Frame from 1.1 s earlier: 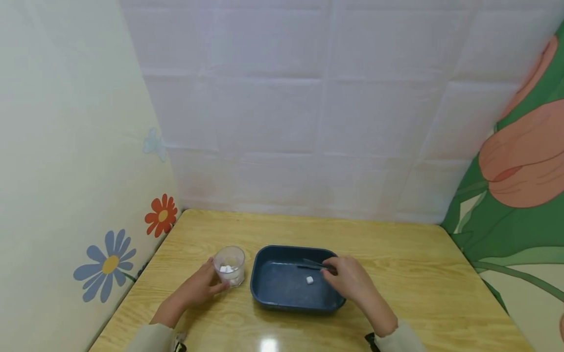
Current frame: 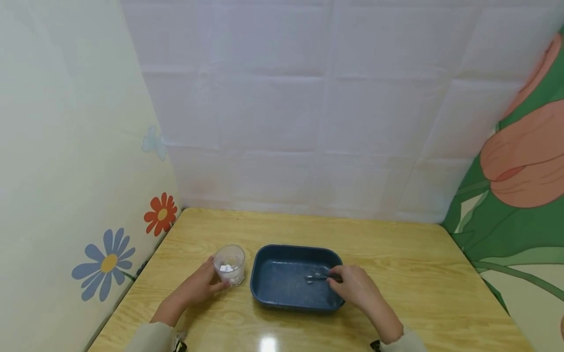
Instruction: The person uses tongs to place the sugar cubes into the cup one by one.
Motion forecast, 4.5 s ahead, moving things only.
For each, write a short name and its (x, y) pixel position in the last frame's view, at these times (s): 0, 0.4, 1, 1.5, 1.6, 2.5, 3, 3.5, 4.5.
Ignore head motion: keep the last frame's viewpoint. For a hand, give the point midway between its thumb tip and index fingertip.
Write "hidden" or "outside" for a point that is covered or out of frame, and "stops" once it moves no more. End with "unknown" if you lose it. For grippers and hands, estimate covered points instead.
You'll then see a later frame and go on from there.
metal tongs: (324, 276) (324, 278) (324, 279) (323, 277) (322, 275) (311, 265) (303, 261) (290, 257) (269, 254)
white sugar cube: (309, 278) (309, 278) (309, 278) (309, 276) (307, 274) (297, 263) (288, 260) (275, 255) (254, 252)
right hand: (330, 282) (330, 283) (329, 284) (328, 282) (327, 282) (317, 272) (309, 266) (296, 262) (274, 259)

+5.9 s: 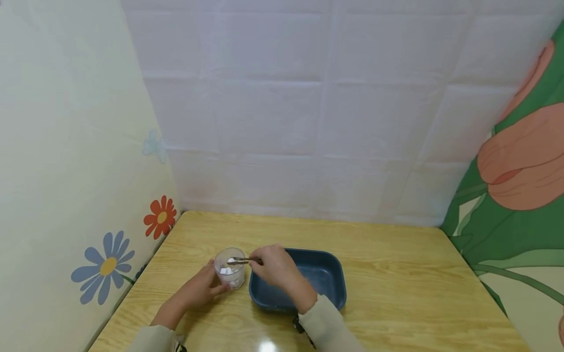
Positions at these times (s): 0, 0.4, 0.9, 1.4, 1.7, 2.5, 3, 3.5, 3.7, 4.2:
metal tongs: (245, 260) (244, 262) (243, 262) (243, 263) (243, 263) (242, 263) (253, 252) (306, 235) (323, 234) (350, 246)
right hand: (249, 264) (247, 265) (246, 266) (246, 268) (246, 268) (246, 268) (258, 257) (311, 240) (329, 241) (357, 251)

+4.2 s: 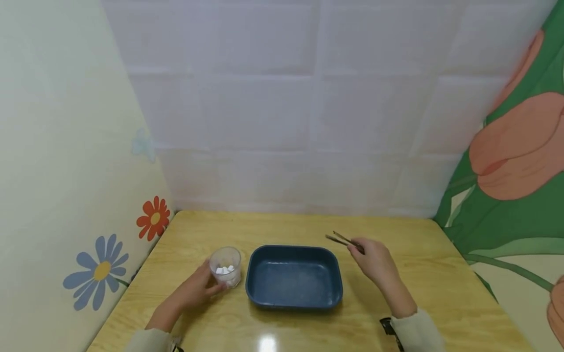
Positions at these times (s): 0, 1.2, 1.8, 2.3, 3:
metal tongs: (345, 242) (358, 259) (357, 268) (354, 272) hidden
right hand: (352, 247) (368, 267) (368, 279) (366, 288) unknown

